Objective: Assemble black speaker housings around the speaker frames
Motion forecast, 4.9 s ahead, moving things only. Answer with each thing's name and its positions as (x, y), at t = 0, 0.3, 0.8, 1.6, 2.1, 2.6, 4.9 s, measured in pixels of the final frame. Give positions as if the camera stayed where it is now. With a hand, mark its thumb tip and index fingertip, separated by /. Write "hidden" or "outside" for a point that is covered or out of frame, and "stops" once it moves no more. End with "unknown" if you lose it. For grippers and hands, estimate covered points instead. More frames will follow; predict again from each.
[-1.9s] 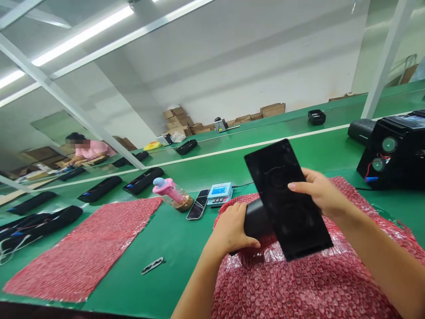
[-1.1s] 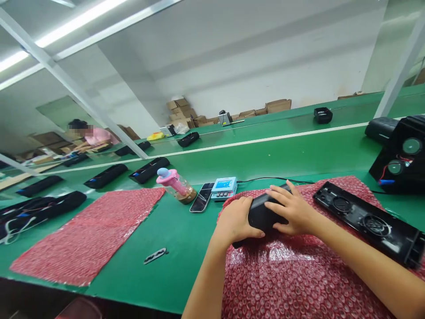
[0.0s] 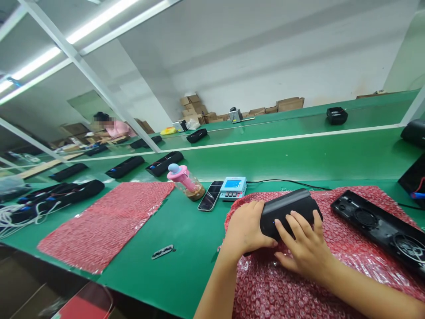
left hand: (275, 246)/(267, 212) (274, 240)/(267, 211) stops
right hand: (274, 250)/(276, 225) (277, 256)/(271, 231) (292, 254)/(273, 232) (285, 255)/(271, 230) (288, 256)/(272, 230) unknown

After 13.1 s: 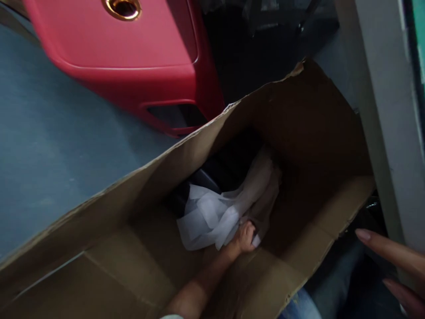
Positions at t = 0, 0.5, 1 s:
left hand: (257, 233)/(255, 227) (244, 216)/(242, 207) (243, 220)/(238, 218)

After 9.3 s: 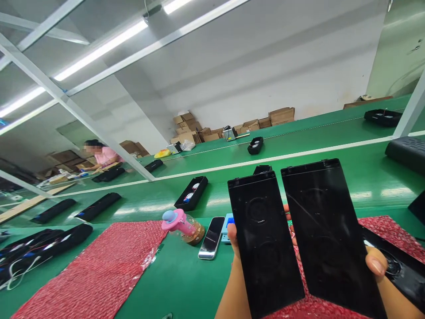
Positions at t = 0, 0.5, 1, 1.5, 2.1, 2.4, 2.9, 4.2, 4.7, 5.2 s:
black speaker housing shell: (397, 269) (397, 269) (397, 269) (397, 269) (397, 269) (413, 283) (380, 261) stops
black speaker housing shell: hidden hidden (268, 241) (280, 236) hidden hidden hidden hidden hidden hidden
black speaker housing shell: (329, 237) (337, 228) (335, 227) (323, 230) (387, 218) outside outside hidden outside outside
black speaker frame with drivers: (191, 193) (191, 193) (191, 193) (191, 193) (191, 193) (191, 193) (191, 193) hidden hidden outside
black speaker frame with drivers: (263, 169) (263, 169) (263, 169) (263, 169) (263, 169) (263, 169) (263, 169) (286, 173) (344, 184) outside
right hand: (371, 249)/(309, 249) (350, 235)/(321, 255) (337, 225)/(304, 228) (304, 270)/(299, 206) (386, 253)/(382, 198) outside outside (288, 186)/(289, 180) (312, 200)/(312, 196) outside

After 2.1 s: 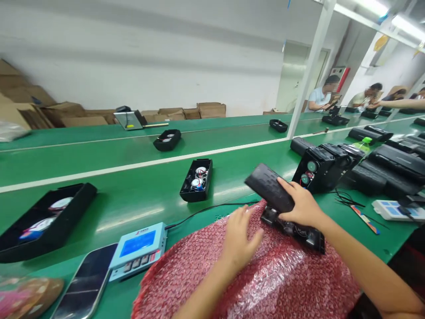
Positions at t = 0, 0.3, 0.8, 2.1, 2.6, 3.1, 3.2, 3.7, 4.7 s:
black speaker housing shell: (294, 229) (294, 229) (280, 223) stops
black speaker housing shell: (274, 190) (306, 196) (304, 208) hidden (314, 213) (314, 213) (314, 213) (314, 213) hidden
black speaker frame with drivers: (45, 222) (45, 222) (45, 222) hidden hidden outside outside outside outside
black speaker frame with drivers: (197, 179) (197, 179) (197, 179) (209, 177) (230, 180) outside outside outside outside
left hand: (261, 232)/(257, 211) (292, 250)/(292, 243) (222, 197)/(206, 185) unknown
right hand: (281, 216)/(278, 179) (304, 207)/(305, 179) (298, 216)/(301, 192) (217, 184)/(217, 178) (236, 192)/(236, 188) outside outside outside outside

